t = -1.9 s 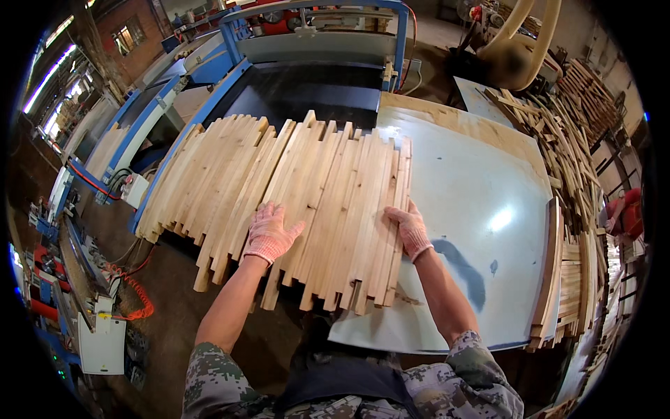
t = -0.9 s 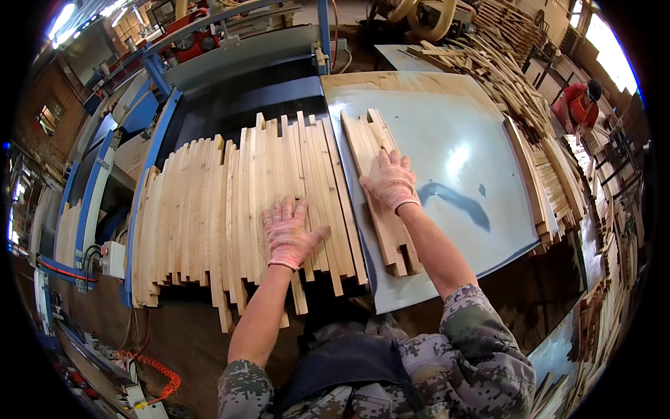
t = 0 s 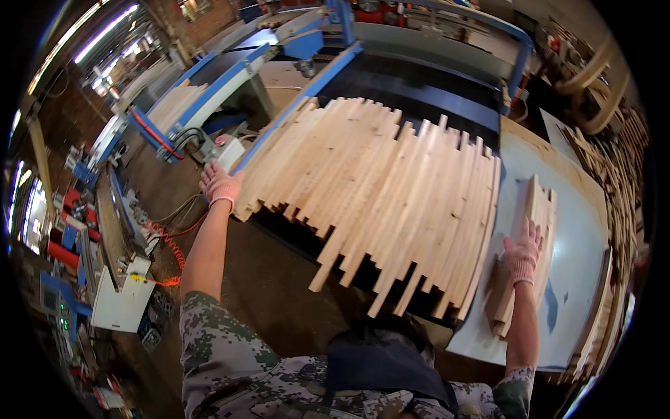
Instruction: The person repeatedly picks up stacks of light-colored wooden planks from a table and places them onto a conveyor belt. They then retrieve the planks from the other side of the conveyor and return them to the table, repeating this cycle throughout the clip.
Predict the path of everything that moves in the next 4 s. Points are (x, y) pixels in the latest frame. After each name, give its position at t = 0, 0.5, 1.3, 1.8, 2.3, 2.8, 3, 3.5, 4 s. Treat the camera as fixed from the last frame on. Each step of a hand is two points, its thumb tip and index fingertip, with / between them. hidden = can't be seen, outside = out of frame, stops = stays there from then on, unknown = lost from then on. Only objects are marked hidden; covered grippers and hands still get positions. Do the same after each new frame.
narrow bundle of wooden strips: (597, 312) (597, 312) (597, 312) (597, 312) (597, 312) (597, 312) (597, 312) (593, 312) (590, 283)
left hand: (240, 174)/(211, 159) (229, 169)/(211, 149) (330, 267)/(342, 270) (373, 306)/(381, 312) (432, 362)/(429, 365) outside outside (551, 349)/(557, 336) (552, 339)/(558, 326)
right hand: (509, 242)/(527, 219) (492, 245)/(506, 224) (482, 236)/(501, 223) (464, 253)/(482, 235) (425, 367)/(441, 350) outside outside (565, 366)/(582, 357) (586, 317)/(595, 303)

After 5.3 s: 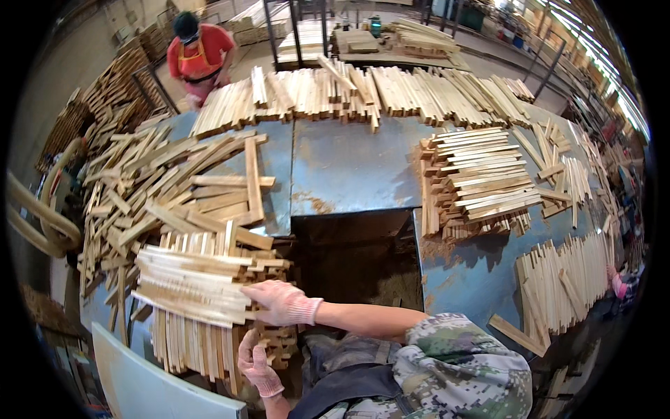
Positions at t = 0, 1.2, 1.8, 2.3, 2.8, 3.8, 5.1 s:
pale wooden plank: (337, 73) (337, 73) (339, 74) (321, 83) (326, 96) (230, 159) hidden
tan wooden plank: (360, 86) (360, 86) (360, 82) hidden hidden hidden (369, 108)
bundle of long pale strips: hidden (351, 92) (351, 92) (349, 85) (350, 96) (352, 109) (344, 98)
left hand: (258, 345)/(251, 333) (343, 132)/(330, 133) (352, 92)/(337, 93) (323, 104)/(316, 103) (326, 122)/(319, 117) (279, 204)/(258, 208) (178, 317)/(163, 323)
right hand: (260, 314)/(245, 286) (364, 140)/(370, 139) (363, 111)/(370, 102) (353, 107)/(356, 106) (356, 123)/(355, 123) (355, 131)/(356, 132) (374, 123)/(368, 128)

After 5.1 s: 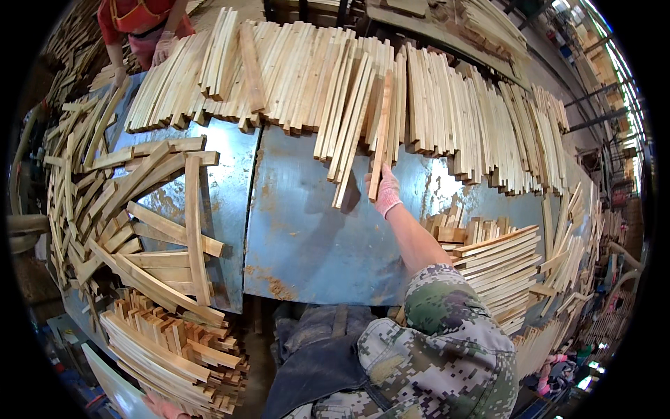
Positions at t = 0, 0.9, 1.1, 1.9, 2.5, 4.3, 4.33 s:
tan wooden plank: (382, 134) (216, 250) (138, 335) hidden hidden hidden hidden
bundle of long pale strips: (345, 120) (345, 120) (345, 120) (345, 120) (347, 108) (529, 307) (531, 305)
left hand: (152, 389)/(140, 387) (243, 274)/(238, 262) (171, 350)/(165, 342) (159, 396)/(161, 389) (258, 174)/(249, 168) (498, 342)/(494, 304) (500, 341)/(497, 304)
right hand: (381, 161)/(370, 166) (328, 242)/(323, 232) (322, 236)/(319, 224) (298, 266)/(301, 254) (320, 203)/(346, 181) (499, 350)/(510, 328) (504, 349)/(513, 327)

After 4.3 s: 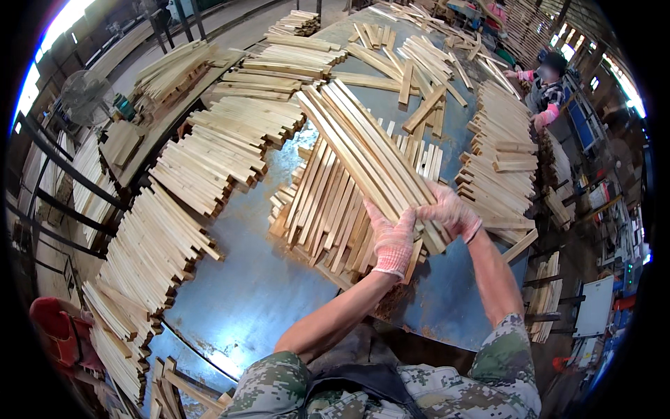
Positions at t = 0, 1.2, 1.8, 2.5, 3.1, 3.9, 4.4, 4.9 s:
bundle of long pale strips: (372, 164) (377, 147) (389, 151) stops
broad row of pale wooden strips: (161, 246) (161, 246) (161, 246) (180, 241) (189, 246) (241, 319) (236, 316) (233, 322)
long golden wooden plank: hidden (191, 220) (191, 220) (191, 218) (200, 227) (278, 287) (274, 285) (280, 295)
left hand: (413, 210)/(368, 198) (364, 208)/(371, 207) (194, 305)/(183, 317) (178, 304)/(171, 308) (188, 317)/(185, 320) (284, 398)/(281, 399) (293, 342)/(297, 340) (311, 318)/(312, 314)
right hand: (419, 212)/(411, 182) (390, 139)/(397, 123) (221, 249)/(218, 216) (218, 241)/(212, 211) (231, 253)/(217, 229) (308, 318)/(311, 294) (319, 328)/(313, 315) (334, 352)/(325, 333)

